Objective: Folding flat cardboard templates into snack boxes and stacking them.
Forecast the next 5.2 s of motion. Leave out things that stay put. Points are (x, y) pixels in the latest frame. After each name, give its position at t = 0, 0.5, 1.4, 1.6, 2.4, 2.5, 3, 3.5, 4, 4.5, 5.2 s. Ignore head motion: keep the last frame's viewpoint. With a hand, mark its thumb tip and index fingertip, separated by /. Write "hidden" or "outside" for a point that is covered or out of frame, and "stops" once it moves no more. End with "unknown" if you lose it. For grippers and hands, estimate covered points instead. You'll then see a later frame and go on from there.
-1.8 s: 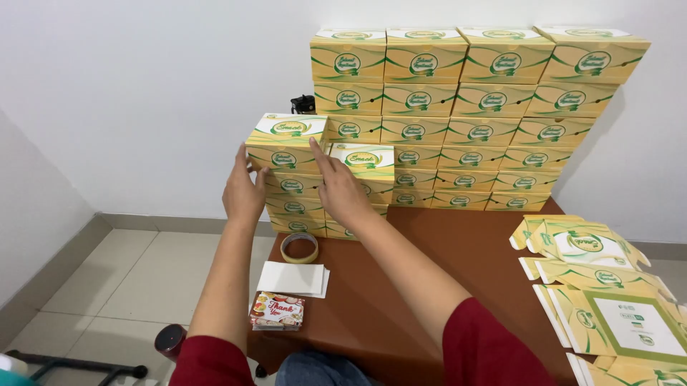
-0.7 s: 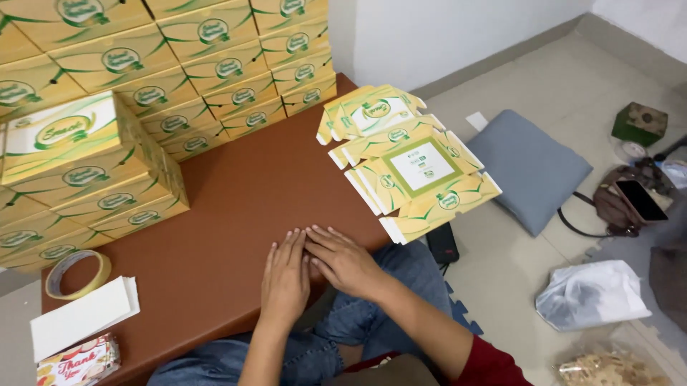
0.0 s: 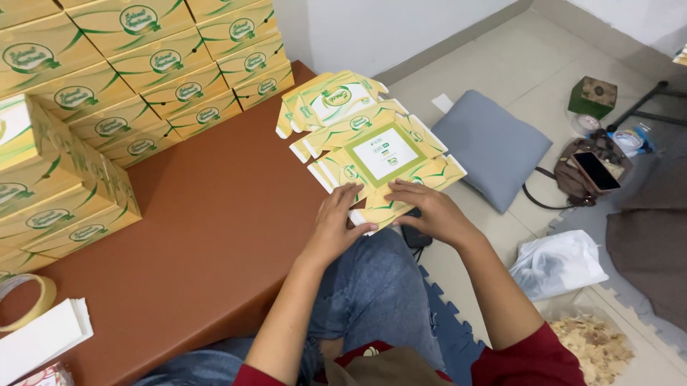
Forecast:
yellow-green cardboard snack box template: (374, 146) (374, 146) (373, 154) (374, 153) (377, 154) (377, 153) (384, 148) (415, 44) (334, 164) (269, 221) (220, 216)
left hand: (377, 231)/(363, 188) (376, 241)/(363, 190) (373, 241)/(365, 200) (375, 239)/(362, 197) (364, 233)/(360, 192) (368, 238)/(360, 194) (369, 229)/(354, 182) (367, 222)/(363, 204) (367, 231)/(359, 213) (306, 317)/(313, 301) (227, 280)/(209, 256)
right hand: (395, 226)/(387, 197) (401, 223)/(388, 193) (393, 226)/(374, 205) (391, 227)/(369, 202) (390, 225)/(371, 203) (388, 220)/(372, 200) (403, 212)/(390, 204) (513, 104)/(520, 115) (416, 157)/(421, 155) (344, 263)/(348, 242) (242, 331)/(235, 275)

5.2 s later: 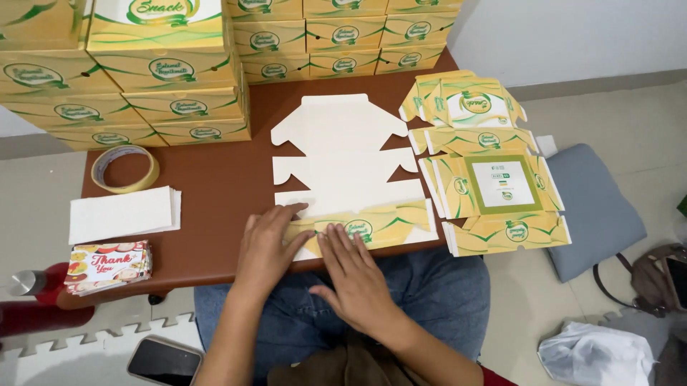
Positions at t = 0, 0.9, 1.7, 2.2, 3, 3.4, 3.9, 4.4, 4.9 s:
yellow-green cardboard snack box template: (346, 177) (347, 195) (328, 204) (334, 201) (327, 215) (321, 239) (316, 237) (329, 234) (340, 227)
left hand: (309, 235)/(302, 205) (300, 281)/(312, 243) (275, 226)/(250, 207) (274, 224)/(255, 207) (285, 237)/(273, 219) (337, 208)/(320, 176) (326, 201)/(320, 187) (351, 232)/(334, 229) (301, 241)/(299, 218)
right hand: (307, 288)/(321, 234) (415, 259)/(391, 232) (378, 216)/(375, 190) (286, 247)/(276, 218) (368, 236)/(381, 212) (353, 270)/(379, 230) (341, 203)/(343, 176) (385, 206)/(374, 195) (391, 208)/(373, 166)

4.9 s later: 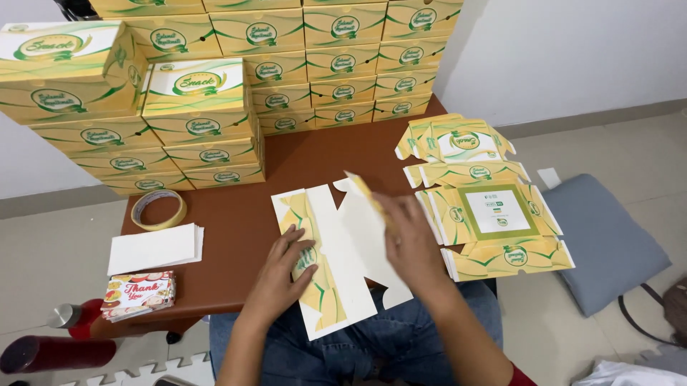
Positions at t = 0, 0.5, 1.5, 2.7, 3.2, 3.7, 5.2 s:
yellow-green cardboard snack box template: (349, 252) (339, 254) (344, 244) (352, 206) (348, 207) (348, 208) (340, 206)
left hand: (315, 268)/(313, 246) (312, 270)/(301, 237) (321, 275)/(307, 246) (325, 293)/(337, 280) (324, 292)/(335, 278) (316, 295)/(329, 281) (340, 263)/(303, 243)
right hand: (393, 233)/(375, 196) (341, 247)/(349, 211) (415, 233)/(408, 223) (418, 271)/(411, 262) (405, 296)/(394, 275) (399, 264)/(394, 242) (398, 260)/(385, 237)

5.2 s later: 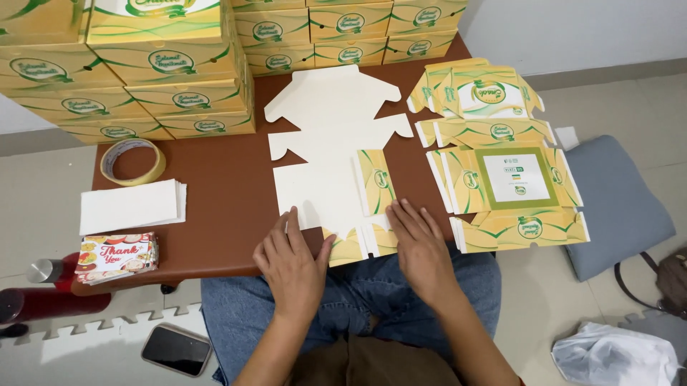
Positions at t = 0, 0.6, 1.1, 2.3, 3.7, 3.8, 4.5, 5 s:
yellow-green cardboard snack box template: (338, 169) (337, 167) (341, 163) (342, 165) (345, 158) (345, 161) (350, 174) (398, 200)
left hand: (335, 233)/(294, 210) (333, 233)/(283, 200) (330, 209)/(329, 185) (321, 176)/(302, 155) (322, 120)/(318, 100) (322, 110)/(319, 91) (318, 111)/(322, 100) (324, 142)/(320, 137)
right hand: (399, 233)/(387, 207) (387, 184)/(372, 157) (382, 182)/(370, 164) (370, 135)/(364, 128) (369, 118)/(359, 105) (366, 107)/(356, 94) (384, 216)/(410, 197) (505, 233)/(518, 227)

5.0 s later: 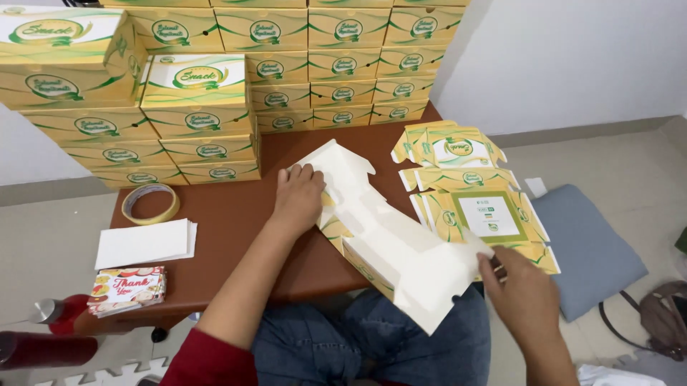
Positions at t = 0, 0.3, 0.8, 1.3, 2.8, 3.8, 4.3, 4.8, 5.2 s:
yellow-green cardboard snack box template: (386, 236) (345, 239) (312, 233) (315, 235) (325, 224) (320, 217) (318, 216) (327, 211) (330, 213)
left hand: (319, 188)/(316, 183) (272, 260)/(274, 256) (337, 258)/(334, 237) (366, 247)/(363, 253) (311, 271)/(316, 250) (314, 284)/(309, 271) (313, 273)/(311, 275) (312, 281)/(315, 274) (319, 279)/(319, 275)
right hand: (484, 260)/(496, 255) (435, 194)/(440, 188) (428, 264)/(426, 232) (401, 250)/(398, 250) (349, 290)/(331, 279) (332, 268)/(322, 270) (372, 238)/(370, 215) (356, 250)/(352, 245) (354, 257)/(351, 250)

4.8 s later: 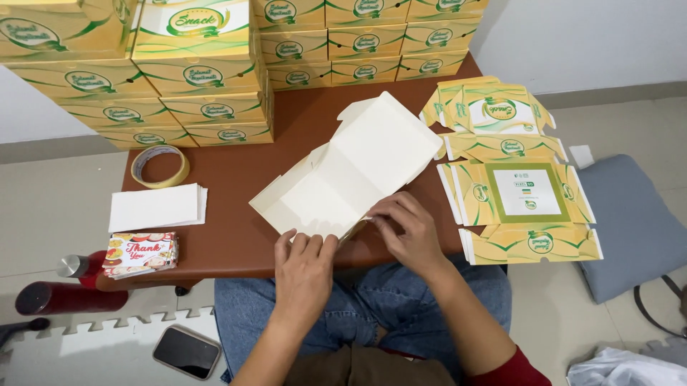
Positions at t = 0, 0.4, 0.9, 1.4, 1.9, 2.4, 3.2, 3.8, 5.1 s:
yellow-green cardboard snack box template: (346, 177) (349, 179) (351, 177) (352, 175) (343, 184) (336, 179) (337, 181) (329, 182) (350, 169)
left hand: (327, 249)/(330, 242) (335, 248)/(334, 243) (335, 247)/(335, 242) (340, 248)/(341, 242) (297, 242)/(306, 224) (318, 221)/(321, 221) (340, 235)/(342, 236) (336, 231)/(335, 224) (318, 217)/(319, 200)
right hand: (375, 220)/(371, 214) (372, 226)/(369, 219) (370, 236)/(358, 229) (366, 238)/(354, 232) (408, 208)/(393, 192) (360, 248)/(358, 246) (358, 239)/(356, 243) (353, 238)/(355, 247) (378, 247)/(367, 243)

